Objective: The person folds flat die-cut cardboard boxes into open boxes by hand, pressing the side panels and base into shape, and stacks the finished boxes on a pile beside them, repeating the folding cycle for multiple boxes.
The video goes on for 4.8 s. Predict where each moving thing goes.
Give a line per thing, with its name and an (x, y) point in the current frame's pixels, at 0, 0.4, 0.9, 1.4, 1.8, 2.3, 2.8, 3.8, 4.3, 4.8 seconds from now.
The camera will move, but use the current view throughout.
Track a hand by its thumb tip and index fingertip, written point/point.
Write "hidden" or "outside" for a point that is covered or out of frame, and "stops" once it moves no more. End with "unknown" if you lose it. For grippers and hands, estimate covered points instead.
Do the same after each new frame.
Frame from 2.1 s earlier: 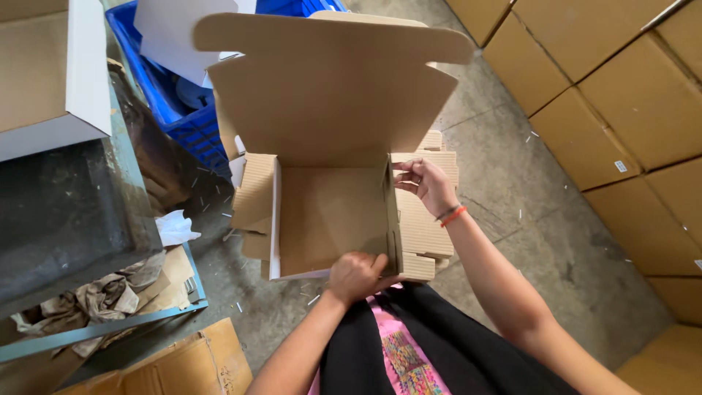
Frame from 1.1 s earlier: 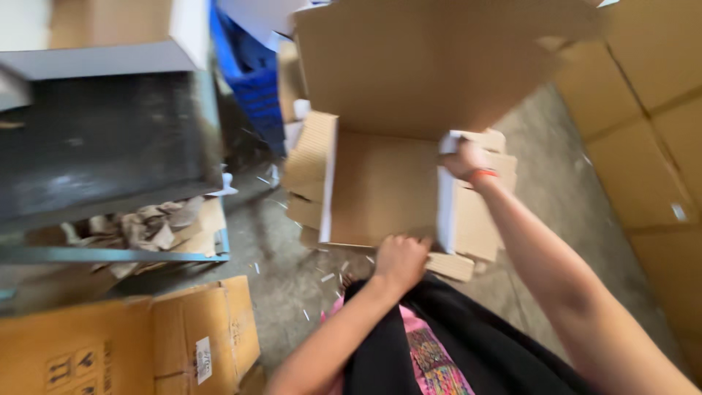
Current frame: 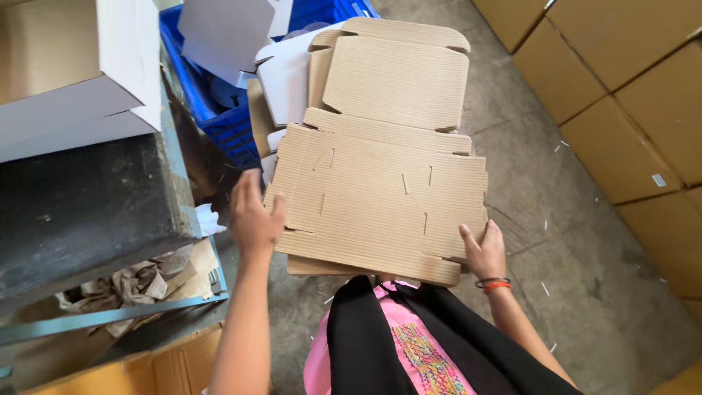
white and brown cardboard mailer box: (380, 170) (379, 168) (393, 129) (381, 177) (385, 173) (382, 168) (385, 180) (400, 192) (394, 186) (383, 179)
left hand: (275, 193)/(255, 178) (283, 223)/(268, 218) (278, 220)/(277, 206) (326, 225)/(318, 207) (348, 227)/(333, 201) (342, 231)/(328, 206) (334, 263)/(326, 244) (353, 274)/(348, 237) (334, 159)/(330, 162) (317, 203)/(308, 181)
right hand: (463, 226)/(489, 218) (486, 215)/(499, 194) (507, 203)/(507, 190) (452, 227)/(456, 200) (441, 214)/(453, 194) (386, 248)/(389, 248) (297, 138)/(305, 142) (348, 208)/(343, 201) (407, 203)/(405, 204) (429, 180)/(434, 174)

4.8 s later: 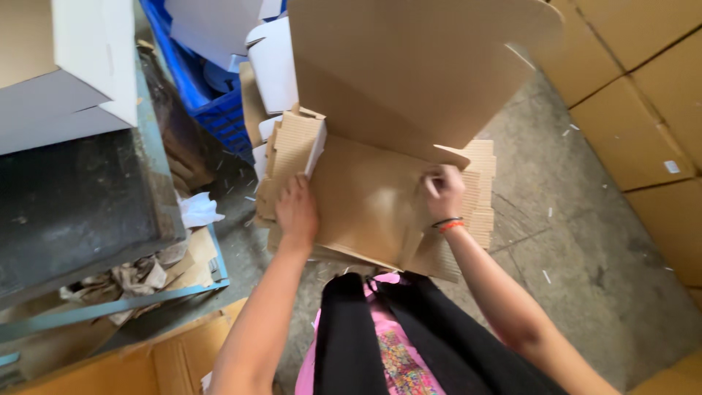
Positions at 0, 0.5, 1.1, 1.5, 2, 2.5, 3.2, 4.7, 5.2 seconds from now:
white and brown cardboard mailer box: (378, 170) (364, 180) (365, 175) (358, 176) (369, 147) (66, 22) (9, 30) hidden hidden
white and brown cardboard mailer box: hidden (444, 205) (444, 205) (444, 205) (444, 205) (444, 205) (374, 170) (371, 168) (363, 168)
left hand: (310, 196)/(300, 173) (417, 276)/(388, 266) (429, 268)/(409, 258) (426, 259)/(407, 226) (387, 261)/(393, 248) outside/(17, 68) (277, 200)/(236, 186) (362, 224)/(355, 196) (313, 224)/(313, 212)
right hand: (424, 173)/(430, 167) (411, 188)/(423, 186) (448, 142)/(429, 137) (396, 170)/(422, 146) (425, 142)/(428, 140) (461, 147)/(454, 148) (461, 236)/(489, 224) (406, 228)/(407, 200) (389, 267)/(391, 238)

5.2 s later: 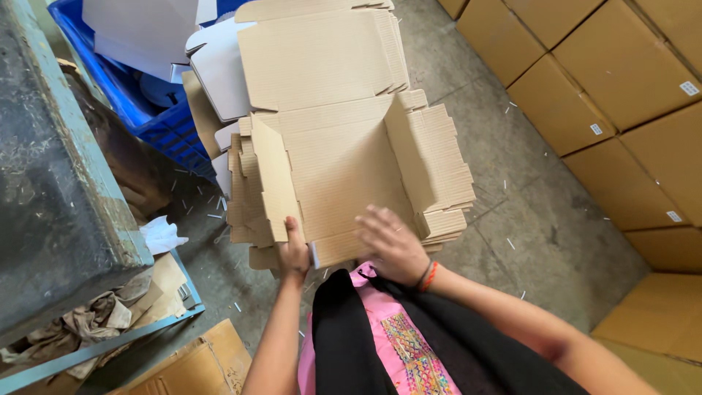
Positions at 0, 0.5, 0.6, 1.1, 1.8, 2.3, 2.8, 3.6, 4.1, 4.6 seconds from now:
white and brown cardboard mailer box: (338, 148) (333, 147) (342, 152) (345, 154) (357, 162) (347, 159) (338, 157) (333, 171) (327, 166) (316, 163)
left hand: (292, 217)/(289, 207) (301, 226)/(289, 207) (301, 236)/(289, 218) (305, 245)/(296, 230) (314, 254)/(315, 219) (290, 160)/(283, 153) (272, 203)/(264, 185) (393, 251)/(372, 254) (401, 255)/(373, 247) (400, 234)/(373, 202)
right hand: (373, 244)/(371, 216) (344, 208)/(342, 207) (309, 163)/(306, 166) (284, 117)/(290, 123) (304, 181)/(304, 180) (367, 162)/(372, 168) (386, 149)/(390, 150) (376, 169)/(386, 168) (405, 139)/(394, 134) (357, 154)/(379, 134)

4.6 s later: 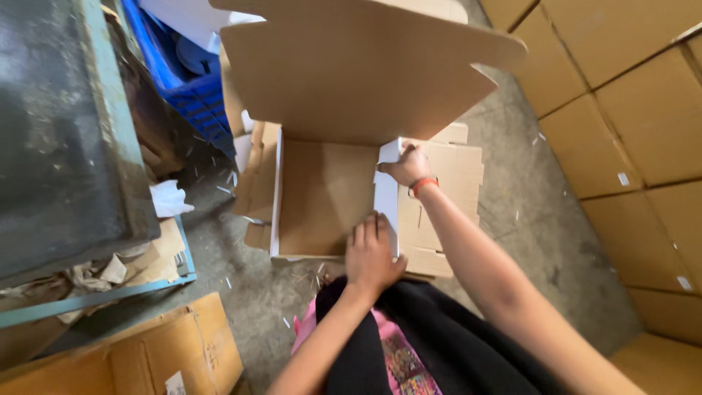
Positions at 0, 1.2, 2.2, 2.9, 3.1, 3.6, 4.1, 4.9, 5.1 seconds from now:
white and brown cardboard mailer box: (332, 170) outside stops
white and brown cardboard mailer box: (452, 187) (452, 187) (399, 132) (383, 156) (373, 156) (373, 158) (375, 154) (375, 167) (375, 175)
left hand: (401, 251)/(381, 214) (144, 128)/(139, 102) (263, 224)/(257, 199) (311, 214)/(300, 186) (373, 215)/(371, 189) (305, 203)/(305, 189) (327, 221)/(318, 198) (315, 237)/(308, 223) (316, 234)/(310, 219)
right hand: (375, 162)/(401, 145) (473, 214)/(496, 204) (502, 221)/(503, 197) (448, 222)/(453, 193) (374, 226)/(381, 194) (371, 270)/(371, 241) (361, 243)/(383, 237) (308, 108)/(313, 117) (319, 135)/(328, 138)

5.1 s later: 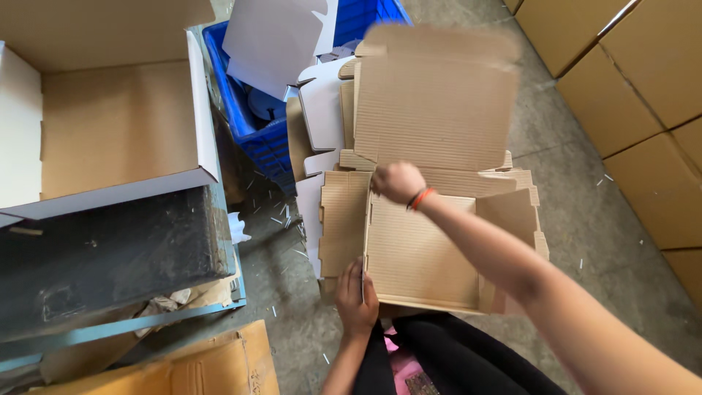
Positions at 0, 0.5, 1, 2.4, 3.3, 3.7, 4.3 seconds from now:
white and brown cardboard mailer box: (426, 219) (434, 213) (425, 211) (392, 217) (383, 207) (380, 214) (382, 137)
left hand: (365, 275)/(360, 260) (380, 299)/(386, 262) (366, 184)/(360, 181) (446, 312)/(426, 305) (447, 301)/(428, 282) (445, 293)/(432, 264) (356, 271)/(377, 255)
right hand: (371, 179)/(380, 181) (375, 219)/(372, 212) (427, 226)/(426, 227) (456, 220)/(457, 217) (444, 176)/(431, 170) (421, 207)/(437, 194) (493, 138)/(483, 144)

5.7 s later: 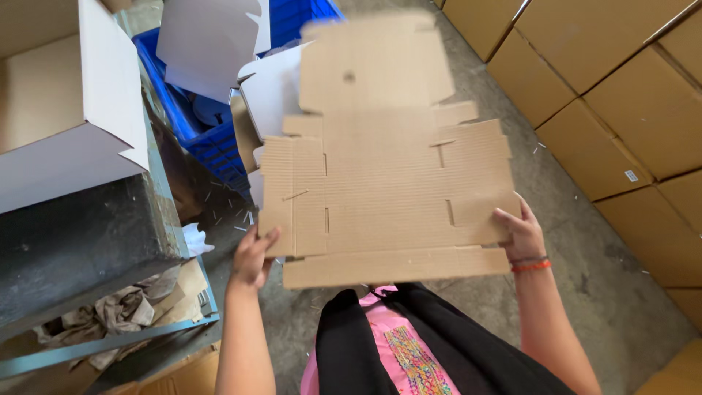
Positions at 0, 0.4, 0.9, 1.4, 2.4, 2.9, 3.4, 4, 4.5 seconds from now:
cardboard mailer box with a round spot: (386, 170) (390, 140) (371, 174) (369, 179) (386, 181) stops
left hand: (276, 231)/(277, 216) (267, 227)/(269, 212) (286, 237)/(290, 226) (360, 235)/(349, 210) (349, 246)/(339, 224) (340, 263)/(333, 245) (338, 259)/(332, 242) (342, 253)/(335, 238) (341, 252)/(335, 240)
right hand: (495, 214)/(497, 194) (501, 203)/(503, 189) (475, 218)/(475, 206) (404, 228)/(407, 203) (381, 265)/(404, 256) (308, 153)/(311, 156) (294, 148)/(317, 156) (303, 143)/(322, 154) (296, 150)/(310, 146)

